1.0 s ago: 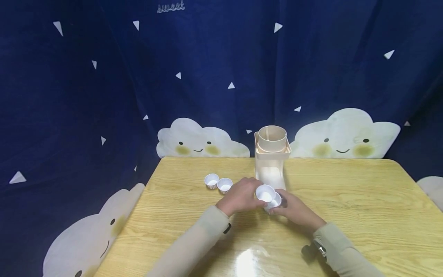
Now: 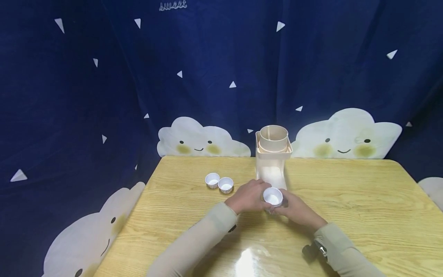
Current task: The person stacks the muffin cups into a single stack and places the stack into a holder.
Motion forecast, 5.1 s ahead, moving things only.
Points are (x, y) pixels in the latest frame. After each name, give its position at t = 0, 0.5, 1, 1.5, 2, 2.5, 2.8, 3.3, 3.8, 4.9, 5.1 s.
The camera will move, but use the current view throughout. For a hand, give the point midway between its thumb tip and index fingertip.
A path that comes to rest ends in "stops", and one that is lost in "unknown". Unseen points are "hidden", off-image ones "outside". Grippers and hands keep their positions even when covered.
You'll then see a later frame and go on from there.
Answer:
left hand: (273, 201) (273, 202) (272, 202) (266, 194) (251, 189) (226, 173) (218, 172) (215, 178) stops

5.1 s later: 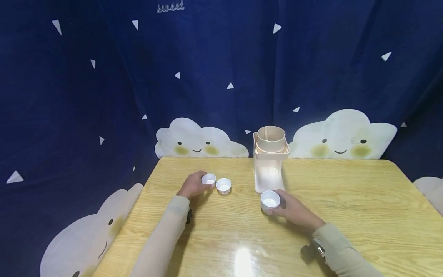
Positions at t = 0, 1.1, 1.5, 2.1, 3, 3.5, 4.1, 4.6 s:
white muffin cup: (208, 180) (212, 178) (226, 178) (237, 179) (257, 188) (268, 194) stops
left hand: (212, 181) (216, 178) (229, 177) (241, 178) (260, 188) (270, 195) (270, 200) (270, 199)

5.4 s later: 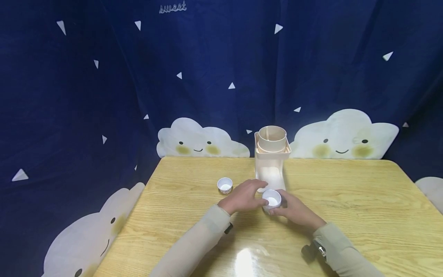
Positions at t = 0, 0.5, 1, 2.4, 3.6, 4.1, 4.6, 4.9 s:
white muffin cup: (225, 185) (225, 185) (225, 185) (224, 185) (225, 185) (227, 183) (242, 182) (255, 184)
left hand: (269, 192) (252, 187) (239, 186) (226, 183) (227, 186) (229, 185) (242, 182) (254, 184)

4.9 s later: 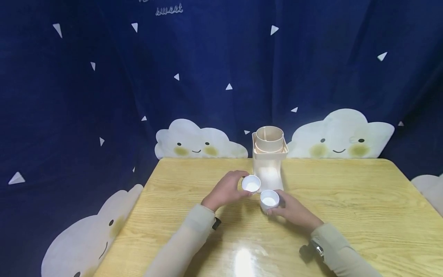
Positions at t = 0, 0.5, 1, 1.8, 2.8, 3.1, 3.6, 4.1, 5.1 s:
white muffin cup: (269, 207) (270, 207) (269, 207) (270, 207) (272, 207) (279, 206) (288, 206) stops
white muffin cup: (251, 184) (264, 191) (268, 193) (268, 196) (272, 199) (280, 198) (289, 197) stops
left hand: (252, 185) (264, 191) (269, 193) (269, 194) (257, 186) (262, 190) (269, 194) (267, 193) (265, 197)
right hand: (269, 203) (269, 203) (269, 203) (269, 203) (272, 202) (279, 200) (288, 200) (288, 201) (289, 196)

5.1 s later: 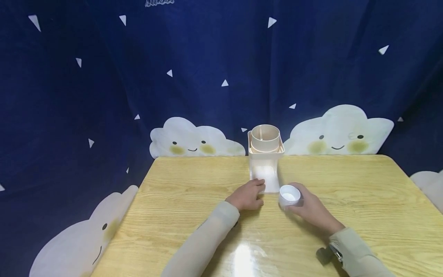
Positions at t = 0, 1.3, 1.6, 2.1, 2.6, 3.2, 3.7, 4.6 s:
white muffin cup: (287, 203) (306, 157) (307, 141) (289, 122) (268, 128) (263, 131) (264, 132) hidden
white muffin cup: (289, 195) (309, 147) (309, 130) (290, 111) (268, 115) (264, 122) (265, 124) (264, 135)
right hand: (288, 195) (306, 146) (304, 130) (287, 113) (267, 117) (264, 125) (265, 127) (268, 124)

